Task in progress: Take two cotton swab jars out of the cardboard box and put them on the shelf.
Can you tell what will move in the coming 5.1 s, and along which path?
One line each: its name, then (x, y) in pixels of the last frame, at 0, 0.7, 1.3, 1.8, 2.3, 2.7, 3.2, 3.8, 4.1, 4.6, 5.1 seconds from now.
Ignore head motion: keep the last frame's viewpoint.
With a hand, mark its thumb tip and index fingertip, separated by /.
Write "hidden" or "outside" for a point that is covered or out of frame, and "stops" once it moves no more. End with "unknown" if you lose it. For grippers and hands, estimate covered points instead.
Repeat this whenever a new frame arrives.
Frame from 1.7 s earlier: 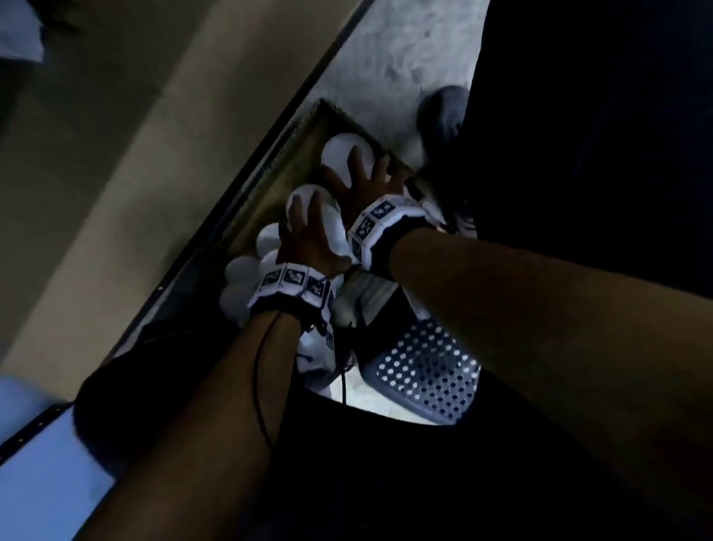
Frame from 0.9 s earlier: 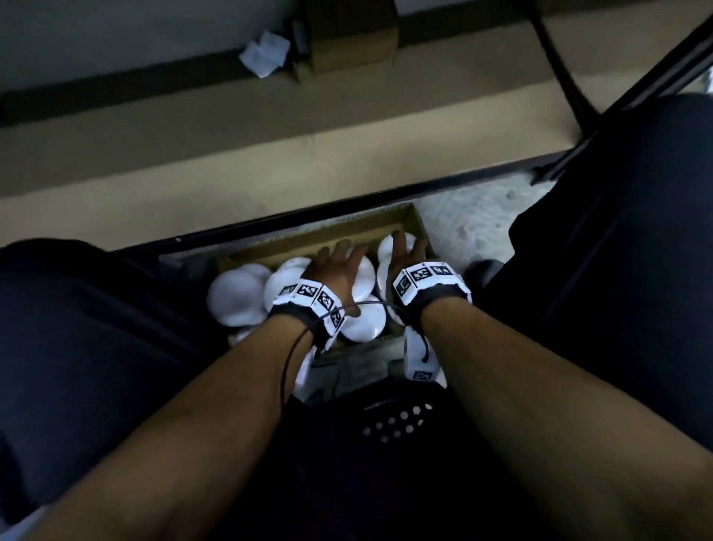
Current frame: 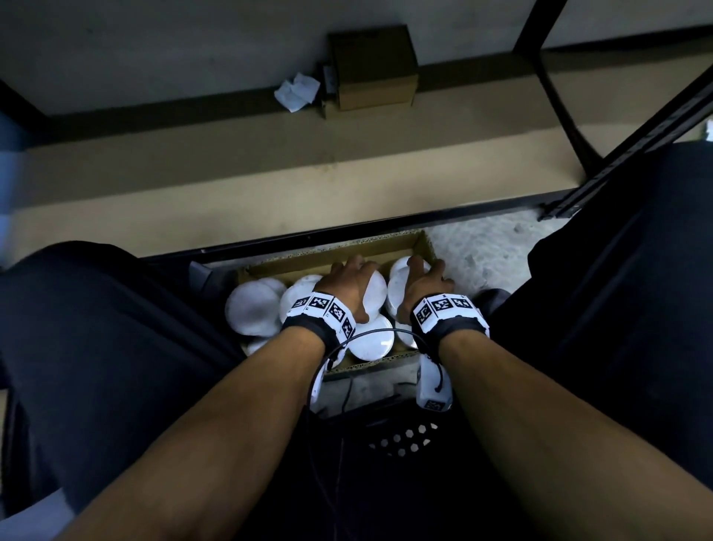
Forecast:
white cotton swab jar: (368, 292) (360, 225) outside outside outside outside outside outside outside outside outside
white cotton swab jar: (403, 286) (412, 214) outside outside outside outside outside outside outside outside outside
left hand: (364, 321)/(374, 268) (360, 250)/(376, 186) outside outside outside outside outside outside outside outside outside
right hand: (401, 305)/(417, 265) (414, 240)/(415, 165) outside outside outside outside outside outside outside outside outside

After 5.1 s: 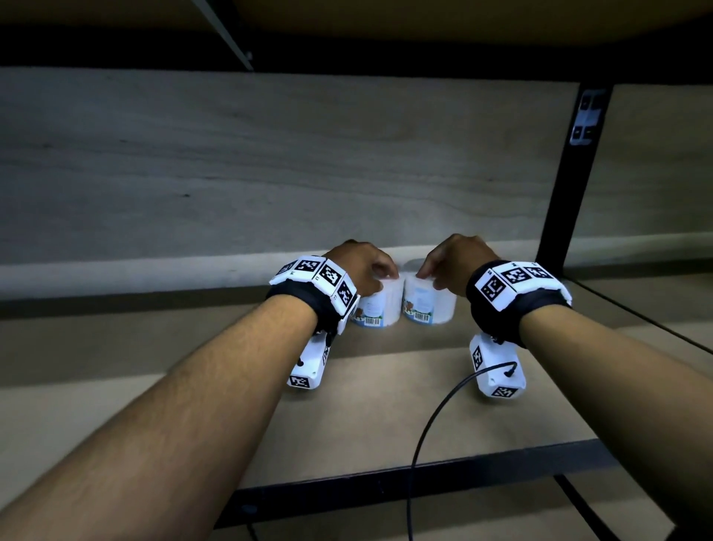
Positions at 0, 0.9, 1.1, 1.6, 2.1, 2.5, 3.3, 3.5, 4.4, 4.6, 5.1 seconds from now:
white cotton swab jar: (378, 299) (353, 325) stops
white cotton swab jar: (429, 297) (422, 322) stops
white cotton swab jar: outside outside outside outside outside outside outside outside outside outside (115, 483)
white cotton swab jar: outside outside outside outside outside outside outside outside outside hidden (210, 519)
left hand: (375, 281)/(396, 274) (281, 456)/(293, 440) outside outside outside outside outside outside outside/(172, 503) outside/(172, 426) (132, 491)/(228, 366)
right hand: (443, 279)/(424, 281) (344, 375)/(353, 380) (297, 478)/(309, 484) outside outside outside outside outside outside/(221, 518) outside/(220, 434) (254, 435)/(274, 325)

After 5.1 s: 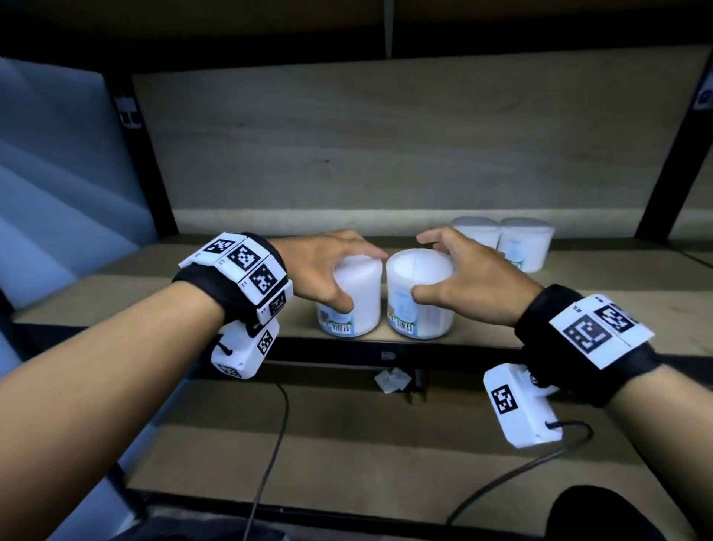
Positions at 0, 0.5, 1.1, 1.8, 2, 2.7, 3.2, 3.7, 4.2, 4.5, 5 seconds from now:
white cotton swab jar: (351, 296) (354, 295) (354, 296) (362, 280) (366, 275) (376, 257) (379, 250) (379, 247) (377, 241) stops
white cotton swab jar: (420, 293) (420, 296) (419, 297) (420, 283) (422, 274) (424, 254) (423, 247) stops
left hand: (349, 309)/(387, 261) (353, 304)/(386, 258) (366, 281)/(384, 266) (370, 265)/(389, 253) (373, 259)/(391, 247) (381, 238)/(397, 229) (383, 230)/(398, 221) (389, 239)/(400, 217) (427, 273)/(430, 266) (476, 382)/(472, 383) outside/(453, 532)
right hand: (411, 293)/(417, 238) (409, 290)/(412, 252) (424, 282)/(408, 276) (429, 272)/(414, 267) (432, 262)/(416, 257) (432, 236)/(419, 235) (435, 226)/(420, 231) (452, 232)/(438, 223) (486, 272)/(479, 269) (485, 402)/(496, 412) outside/(494, 540)

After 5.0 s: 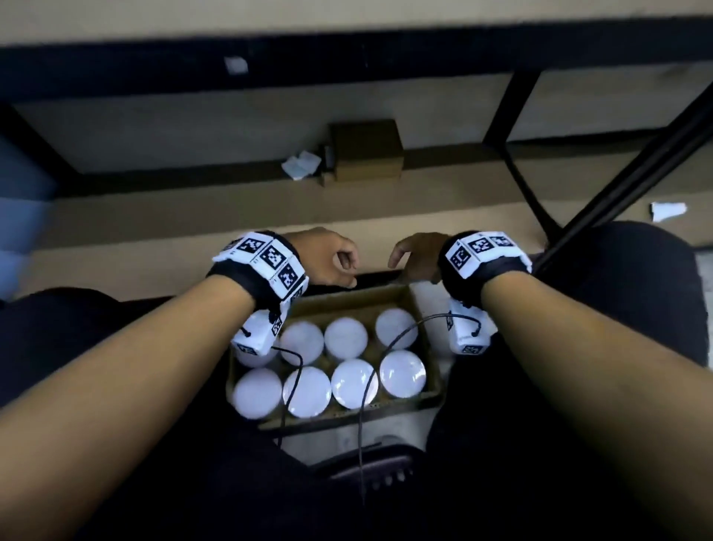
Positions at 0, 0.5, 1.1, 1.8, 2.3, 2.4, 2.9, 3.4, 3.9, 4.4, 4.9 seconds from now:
white cotton swab jar: (345, 338) (352, 335) (354, 333) (354, 329) (350, 300) (348, 292) (316, 222) (155, 36) outside outside outside
white cotton swab jar: (397, 329) (388, 323) (387, 323) (382, 323) (381, 298) (380, 290) (377, 209) (305, 37) outside outside outside
left hand: (354, 284)/(355, 272) (364, 335)/(358, 304) (366, 351)/(360, 320) (371, 352)/(358, 310) (360, 327)/(355, 282) (357, 319)/(352, 275) (334, 246)/(336, 194) (217, 75)/(235, 2) outside outside outside
right hand: (395, 285)/(392, 271) (379, 330)/(392, 287) (375, 342)/(390, 300) (374, 346)/(386, 302) (372, 314)/(376, 271) (371, 304)/(375, 258) (368, 226)/(359, 164) (270, 22)/outside outside outside outside

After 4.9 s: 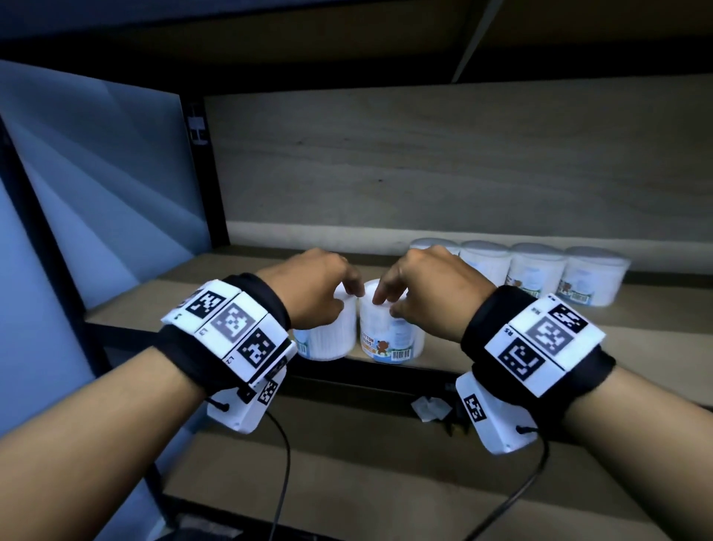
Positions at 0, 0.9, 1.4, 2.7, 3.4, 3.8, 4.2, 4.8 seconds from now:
white cotton swab jar: (328, 325) (322, 290) (330, 271) hidden (336, 261) stops
white cotton swab jar: (390, 325) (376, 289) (376, 271) (384, 264) stops
left hand: (338, 300)/(365, 291) (325, 275)/(341, 266) (329, 258)/(346, 249) (392, 287)/(399, 288) (499, 525)/(505, 528) outside outside outside
right hand: (398, 301)/(374, 300) (375, 274)/(359, 267) (382, 257)/(368, 254) (449, 283)/(453, 287) (549, 503)/(554, 504) outside outside outside

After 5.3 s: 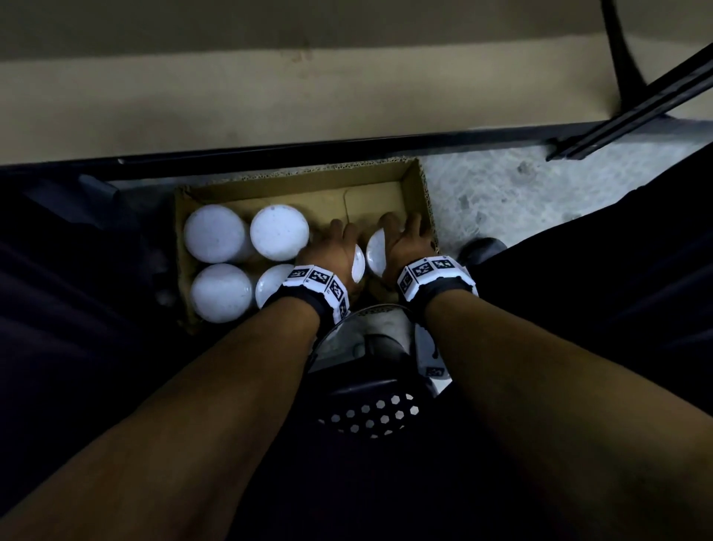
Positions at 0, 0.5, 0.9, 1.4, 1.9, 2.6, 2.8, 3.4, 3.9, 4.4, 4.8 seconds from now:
white cotton swab jar: (348, 264) (345, 244) (338, 199) hidden hidden hidden hidden hidden hidden hidden hidden
white cotton swab jar: (383, 254) (383, 232) (406, 186) hidden hidden hidden hidden hidden hidden hidden hidden
left hand: (358, 278)/(352, 234) (351, 264)/(347, 214) (346, 228)/(344, 154) outside unknown
right hand: (378, 275)/(388, 227) (375, 243)/(388, 189) (396, 210)/(398, 117) outside unknown

